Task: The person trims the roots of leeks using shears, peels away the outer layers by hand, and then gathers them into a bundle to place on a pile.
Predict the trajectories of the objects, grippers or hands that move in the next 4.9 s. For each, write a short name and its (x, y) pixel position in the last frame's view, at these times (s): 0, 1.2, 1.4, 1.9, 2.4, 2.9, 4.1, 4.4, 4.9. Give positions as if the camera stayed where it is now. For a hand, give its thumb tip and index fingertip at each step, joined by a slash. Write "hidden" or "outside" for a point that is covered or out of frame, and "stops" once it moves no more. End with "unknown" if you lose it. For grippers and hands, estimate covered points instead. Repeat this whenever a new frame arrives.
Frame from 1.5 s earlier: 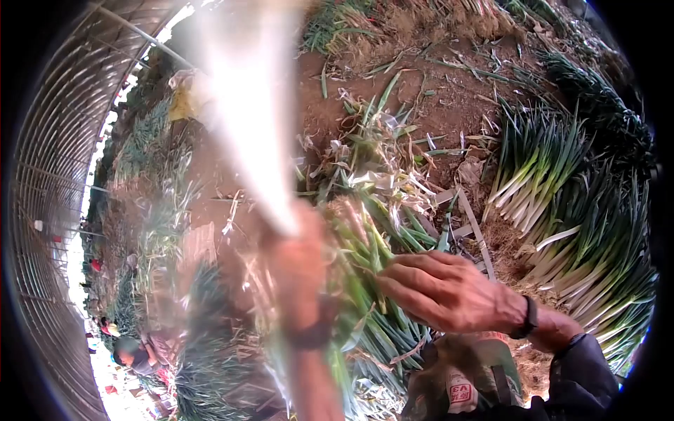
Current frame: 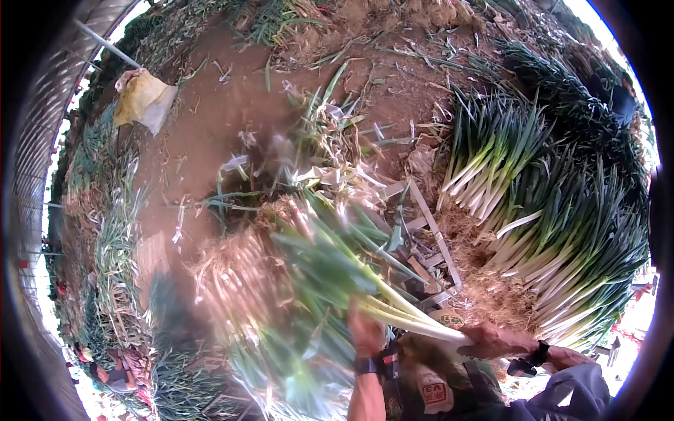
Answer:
bundle of peeled leeks: (384, 305) (383, 311) (384, 311) (382, 310) (380, 300) (403, 260) hidden hidden hidden
left hand: (369, 302)/(372, 291) (344, 289)/(343, 294) (343, 284)/(340, 286) (327, 282)/(326, 281) (216, 250)/(226, 242) (382, 311)/(381, 306) (379, 334)/(378, 330) (388, 339)/(385, 336) (399, 338)/(394, 334)
right hand: (462, 351)/(453, 335) (472, 348)/(473, 337) (472, 349)/(473, 337) (472, 349)/(472, 338) (469, 352)/(469, 342) (483, 329)/(480, 320) (473, 283)/(469, 280) (453, 286)/(459, 287) (432, 279)/(434, 266)

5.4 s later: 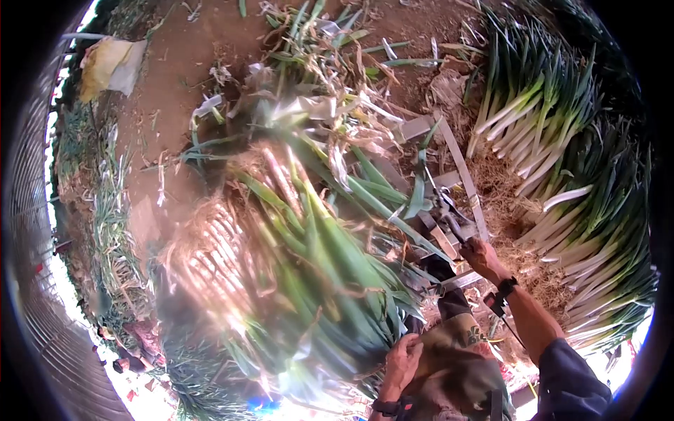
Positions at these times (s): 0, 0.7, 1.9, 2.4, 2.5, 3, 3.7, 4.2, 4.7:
metal shears: (451, 216) (372, 362) (328, 370) (324, 381) (323, 382) (332, 376) (315, 377) (294, 325) (280, 279)
single leek: hidden hidden (269, 340) (258, 330) (245, 334) (276, 302) (281, 303) (280, 302) (282, 293)
left hand: (420, 345)/(416, 336) (359, 340)/(367, 338) (285, 360)/(278, 357) (277, 355)/(272, 352) (266, 360)/(264, 358) (298, 322)/(287, 314) (303, 328)/(289, 318) stops
right hand: (463, 252)/(469, 250) (405, 387)/(402, 354) (349, 403)/(361, 359) (348, 409)/(347, 376) (348, 411)/(345, 376) (358, 402)/(349, 375) (335, 401)/(334, 368) (305, 347)/(305, 314) (296, 300)/(298, 275)

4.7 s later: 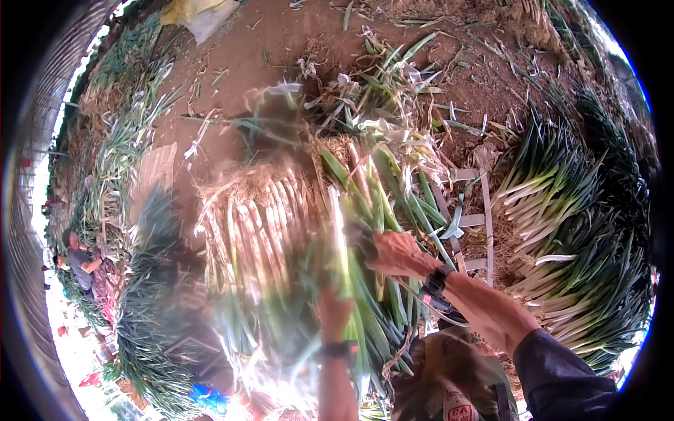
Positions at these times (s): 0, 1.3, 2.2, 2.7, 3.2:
metal shears: (360, 242) (459, 252) hidden hidden hidden
single leek: (342, 261) (361, 284) (448, 292) (415, 332) (379, 334)
strip of leek outer layer: hidden hidden (420, 269) (411, 298) (505, 114)
left hand: (351, 296)/(334, 285) (375, 320)/(361, 316) (425, 349)/(410, 341) (389, 390)/(376, 389) (367, 392)/(354, 388)
right hand: (374, 261)/(377, 242) (461, 284)/(471, 254) (491, 232)/(469, 207) (467, 245)/(463, 245) (524, 110)/(522, 82)

